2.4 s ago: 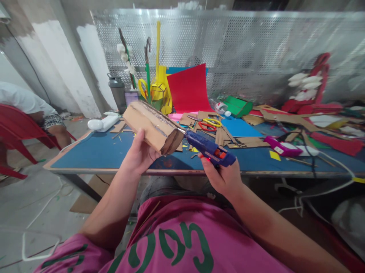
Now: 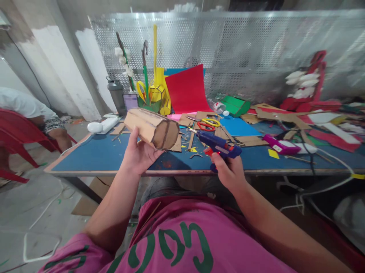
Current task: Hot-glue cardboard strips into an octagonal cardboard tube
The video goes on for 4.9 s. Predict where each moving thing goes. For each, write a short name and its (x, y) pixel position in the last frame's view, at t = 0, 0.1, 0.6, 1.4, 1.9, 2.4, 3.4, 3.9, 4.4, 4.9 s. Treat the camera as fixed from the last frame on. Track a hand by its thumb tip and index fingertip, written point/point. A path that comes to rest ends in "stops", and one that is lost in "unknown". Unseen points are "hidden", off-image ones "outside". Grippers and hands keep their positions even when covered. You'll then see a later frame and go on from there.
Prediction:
octagonal cardboard tube: (152, 129) (155, 130) (174, 123) (183, 155) (181, 156) (180, 156) (180, 155) stops
blue hot glue gun: (218, 146) (222, 141) (224, 139) (299, 195) (285, 189) (280, 194) (266, 180) (253, 179) (253, 182) (256, 182)
left hand: (137, 125)/(156, 124) (137, 125)/(158, 125) (149, 129)/(176, 127) (158, 158)/(185, 153) (156, 159)/(183, 153) (157, 158)/(181, 155) (161, 157)/(186, 153) (165, 157)/(188, 155) stops
right hand: (209, 152)/(206, 156) (215, 145)/(212, 153) (220, 138)/(218, 148) (303, 206)/(262, 204) (281, 197)/(257, 202) (280, 202)/(258, 209) (270, 182)/(238, 190) (257, 182)/(228, 191) (256, 188)/(227, 194) (262, 191)/(229, 194)

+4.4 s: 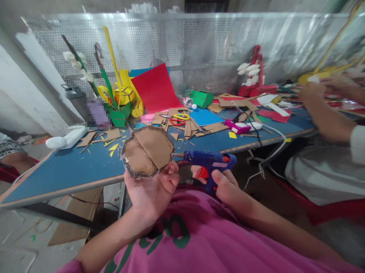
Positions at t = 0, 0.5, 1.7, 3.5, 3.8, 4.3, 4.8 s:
blue hot glue gun: (210, 162) (210, 162) (212, 160) hidden (212, 170) (213, 166) (215, 165)

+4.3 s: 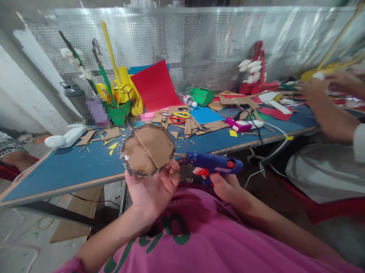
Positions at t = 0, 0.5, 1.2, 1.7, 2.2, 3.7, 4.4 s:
blue hot glue gun: (214, 165) (216, 164) (216, 165) (215, 167) (216, 169) (215, 172) (213, 168)
right hand: (205, 172)/(192, 176) (208, 172)/(194, 176) (209, 173)/(198, 176) (207, 176)/(195, 180) (206, 179)/(202, 180) (203, 182)/(203, 181) (203, 176)/(201, 179)

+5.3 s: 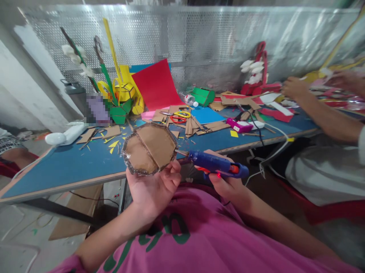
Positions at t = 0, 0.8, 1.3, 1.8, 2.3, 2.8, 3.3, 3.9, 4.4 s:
octagonal cardboard tube: (149, 149) (155, 155) (165, 154) (165, 153) (168, 158) (179, 163) (169, 158) stops
blue hot glue gun: (216, 165) (239, 130) (222, 136) (232, 146) (245, 150) (269, 162) (227, 178) (222, 173) (216, 185)
left hand: (135, 155)/(159, 149) (156, 166)/(156, 147) (167, 169)/(163, 155) (151, 153)/(155, 146) (144, 147)/(167, 145) (157, 158)/(179, 153) (151, 158)/(167, 153) stops
right hand: (206, 173)/(199, 175) (223, 136)/(214, 137) (204, 143)/(200, 140) (209, 151)/(205, 146) (225, 157)/(215, 153) (254, 172)/(232, 167) (200, 183)/(204, 187) (199, 180)/(211, 189) (194, 195)/(209, 198)

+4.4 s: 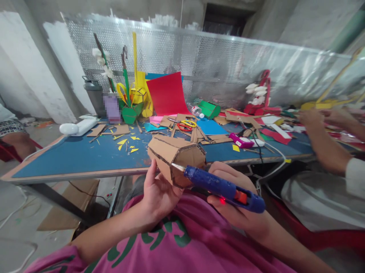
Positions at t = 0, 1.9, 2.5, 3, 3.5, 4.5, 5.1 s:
octagonal cardboard tube: (176, 159) (169, 138) (167, 139) (166, 140) (168, 140) (171, 143) (170, 143)
blue hot glue gun: (222, 189) (222, 143) (206, 158) (204, 152) (204, 154) (206, 149) (206, 150)
left hand: (158, 159)/(175, 157) (162, 121)/(171, 130) unknown
right hand: (201, 195)/(215, 199) (215, 149)/(208, 152) (198, 166)/(204, 166) (199, 160)/(198, 159) (197, 162)/(196, 161) (197, 157)/(197, 155) (198, 158)/(199, 158)

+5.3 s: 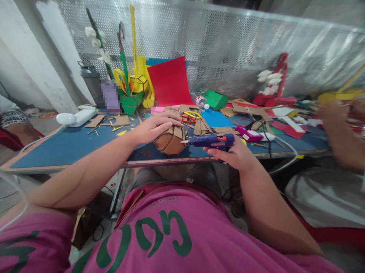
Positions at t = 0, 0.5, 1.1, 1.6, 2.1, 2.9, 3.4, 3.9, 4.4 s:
blue hot glue gun: (212, 142) (209, 147) (214, 150) (211, 153) (209, 156) (213, 154) (214, 144) stops
right hand: (201, 151)/(202, 149) (200, 155)/(204, 154) (202, 157)/(214, 158) (203, 156)/(214, 161) (201, 158)/(211, 165) (203, 157)/(209, 162) (206, 151)/(204, 153) (208, 151)/(208, 153) (206, 151)/(207, 150)

